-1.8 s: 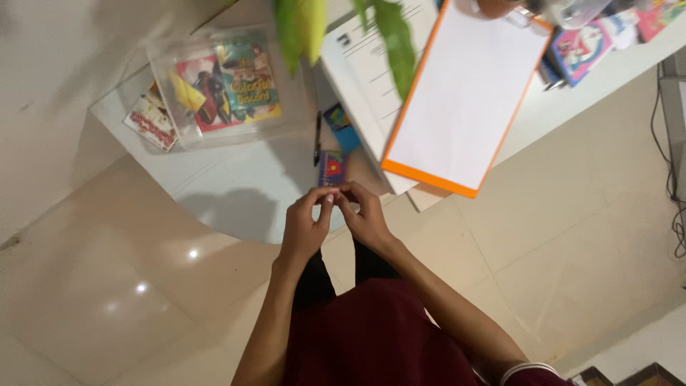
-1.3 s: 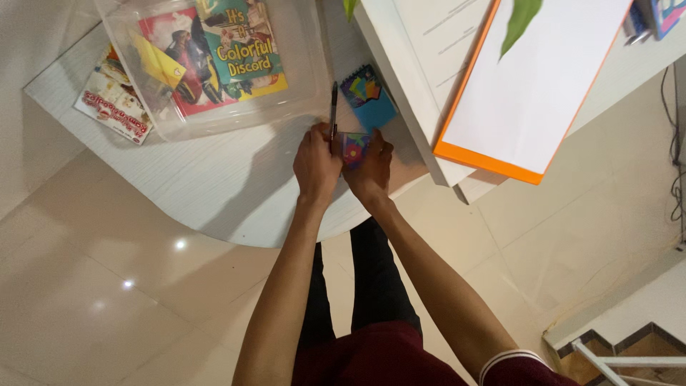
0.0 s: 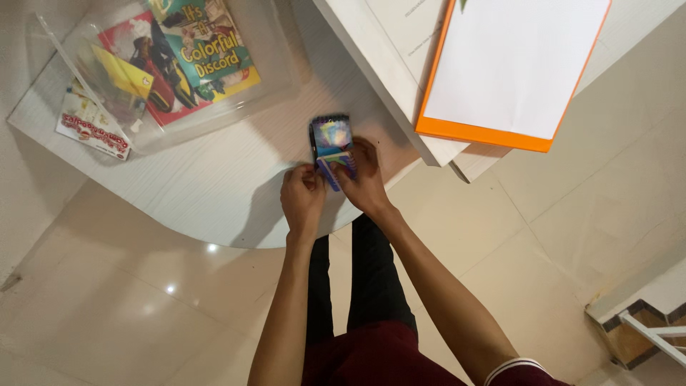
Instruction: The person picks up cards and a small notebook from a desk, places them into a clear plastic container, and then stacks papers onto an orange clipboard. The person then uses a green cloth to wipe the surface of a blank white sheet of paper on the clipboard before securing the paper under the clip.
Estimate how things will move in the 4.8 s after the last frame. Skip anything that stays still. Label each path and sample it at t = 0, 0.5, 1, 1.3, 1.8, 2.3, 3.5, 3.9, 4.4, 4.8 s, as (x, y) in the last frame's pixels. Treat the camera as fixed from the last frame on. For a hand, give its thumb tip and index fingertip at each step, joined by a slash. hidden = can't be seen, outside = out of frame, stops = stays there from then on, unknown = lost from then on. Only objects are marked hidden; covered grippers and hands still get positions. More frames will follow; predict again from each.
black pen: (313, 148) (334, 182) (434, 87) outside outside stops
small purple flower notebook: (337, 169) (373, 197) (495, 113) outside outside stops
small blue spiral notebook: (332, 137) (366, 171) (544, 72) outside outside stops
clear plastic container: (171, 70) (171, 70) (171, 70) (171, 70) (171, 70) (171, 70) (305, 162) (310, 161) (312, 182) (312, 182)
small yellow and white comic book: (105, 107) (105, 107) (105, 107) (105, 107) (105, 107) (105, 107) (154, 147) (186, 174) (194, 180) (194, 180)
Colorful Discord and Hot Wheels books: (184, 56) (184, 56) (184, 56) (184, 56) (184, 56) (184, 56) (184, 56) (184, 56) (186, 60) (200, 56)
left hand: (320, 174)/(314, 172) (349, 198)/(338, 175) (483, 112)/(469, 74) (576, 4)/outside (435, 113)/(438, 94) (196, 176)/(194, 170) (214, 200)/(198, 183) (235, 216)/(227, 204) (155, 118)/(131, 108) (155, 96)/(128, 90)
right hand: (336, 166)/(343, 152) (378, 197)/(392, 180) (562, 97)/(567, 85) (614, 13)/outside (494, 75)/(487, 54) (271, 154)/(267, 151) (327, 204)/(324, 207) (304, 210)/(335, 242) (210, 61)/(224, 43) (215, 45)/(235, 52)

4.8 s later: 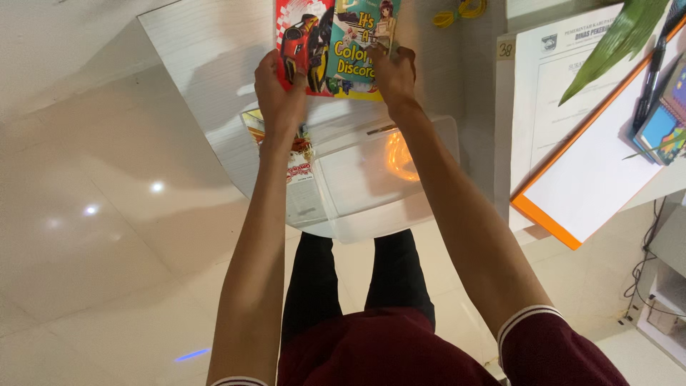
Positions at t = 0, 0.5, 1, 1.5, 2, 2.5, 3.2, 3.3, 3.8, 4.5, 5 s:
small yellow and white comic book: (289, 150) (289, 146) (292, 162) (298, 167) (427, 243) (544, 207) outside outside outside stops
Colorful Discord and Hot Wheels books: (341, 48) (353, 49) (378, 94) (433, 226) (575, 318) outside outside outside outside stops
orange clipboard with white paper: (609, 148) (609, 148) (609, 148) (609, 148) (609, 148) (609, 148) (609, 148) (609, 148) (622, 161) (617, 160) (616, 179)
left hand: (301, 69)/(277, 51) (291, 107)/(265, 77) (289, 137)/(278, 122) (292, 201)/(285, 185) (428, 311)/(431, 269) (620, 252)/(602, 222) outside outside/(672, 41) outside/(683, 142) (685, 215)/(654, 190) (672, 258)/(639, 231)
right hand: (372, 53)/(376, 63) (386, 54)/(379, 55) (408, 134)/(400, 128) (476, 289)/(465, 266) outside/(635, 362) outside outside outside outside (684, 234)/outside outside

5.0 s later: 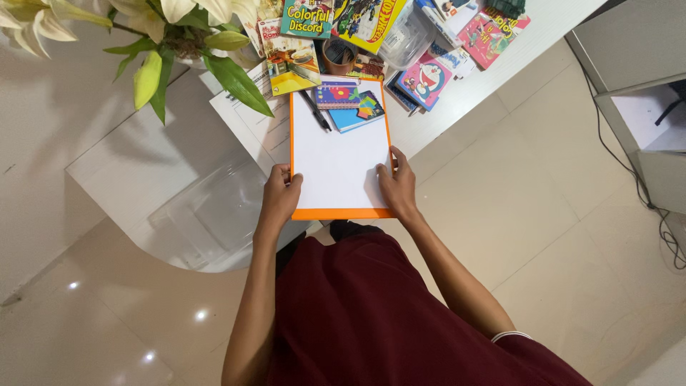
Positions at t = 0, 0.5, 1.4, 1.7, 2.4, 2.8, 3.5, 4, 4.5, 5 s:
orange clipboard with white paper: (340, 148) (327, 163) (291, 159) (277, 167) (223, 193) (197, 201) (155, 200) (160, 158) (157, 142) (162, 140)
left hand: (300, 175)/(292, 169) (304, 200)/(294, 198) (300, 207)/(285, 205) (274, 220)/(259, 219) (196, 259)/(183, 249) (144, 267)/(137, 251) (57, 240)/(89, 228) (106, 225)/(115, 219) (114, 202)/(115, 195) (118, 196)/(127, 192)
right hand: (381, 167)/(394, 149) (374, 162)/(375, 141) (345, 161)/(335, 141) (333, 165)/(324, 140) (265, 197)/(266, 167) (234, 211)/(241, 189) (176, 212)/(183, 202) (154, 193)/(171, 181) (155, 165)/(163, 164) (167, 153)/(188, 153)

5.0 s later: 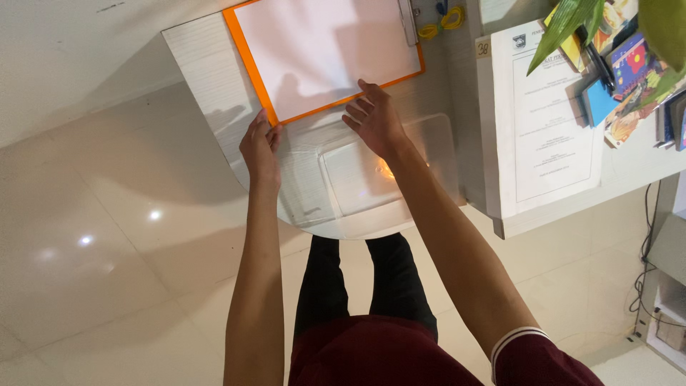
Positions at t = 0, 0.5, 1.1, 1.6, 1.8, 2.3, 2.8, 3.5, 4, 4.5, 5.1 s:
clear plastic container: (373, 177) (373, 177) (373, 177) (373, 177) (375, 187) (376, 186) (393, 168) (414, 172) (419, 160) (420, 156) (418, 154)
left hand: (265, 119)/(265, 112) (310, 137)/(298, 114) (317, 150)/(311, 137) (358, 239)/(351, 220) (362, 251)/(357, 231) (373, 257)/(365, 235) (382, 217)/(372, 193) (402, 212)/(378, 185) (394, 190)/(380, 169) (401, 184)/(392, 173) (404, 186)/(391, 168)
right hand: (366, 83)/(363, 85) (374, 80)/(368, 76) (392, 129)/(386, 125) (427, 233)/(422, 223) (432, 244)/(435, 226) (420, 256)/(433, 229) (420, 258)/(430, 233) (395, 257)/(407, 228) (407, 250)/(413, 227) (424, 251)/(441, 226) (426, 250)/(438, 226)

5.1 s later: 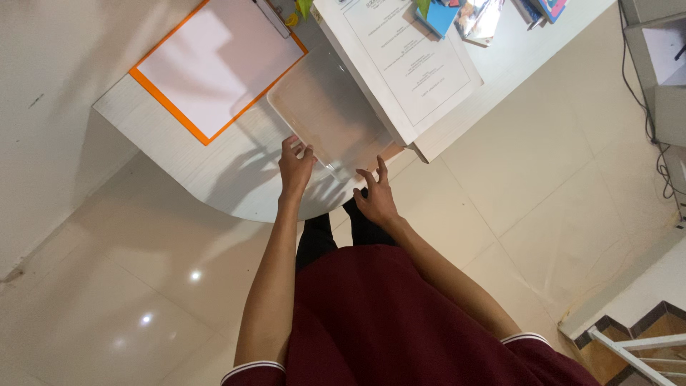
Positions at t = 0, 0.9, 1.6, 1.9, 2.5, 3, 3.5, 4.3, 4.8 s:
clear plastic container: (325, 118) (330, 128) (329, 139) (329, 139) (329, 139) (329, 139) (329, 139) hidden hidden
left hand: (310, 146)/(298, 137) (319, 158)/(308, 151) (334, 197)/(330, 186) (366, 225)/(360, 213) (524, 306)/(522, 292) (630, 323)/(626, 311) outside outside outside
right hand: (355, 193)/(359, 170) (365, 198)/(368, 184) (393, 225)/(388, 215) (411, 249)/(403, 240) (538, 291)/(530, 284) (626, 295)/(621, 288) outside outside outside

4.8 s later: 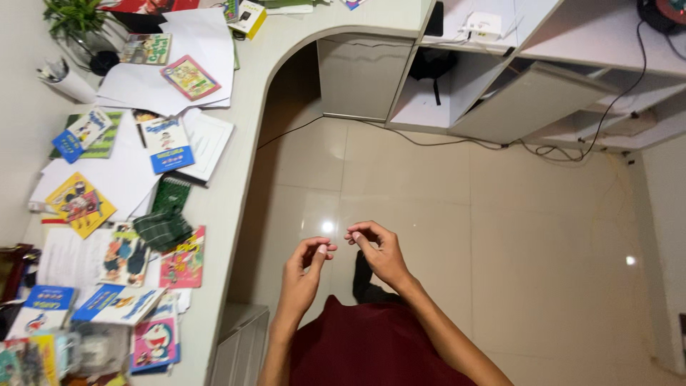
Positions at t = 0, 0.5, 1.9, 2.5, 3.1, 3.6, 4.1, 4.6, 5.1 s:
left hand: (323, 247)/(329, 243) (341, 167)/(345, 166) outside outside outside outside outside outside outside
right hand: (356, 235)/(350, 231) (372, 156)/(367, 155) outside outside outside outside outside outside outside

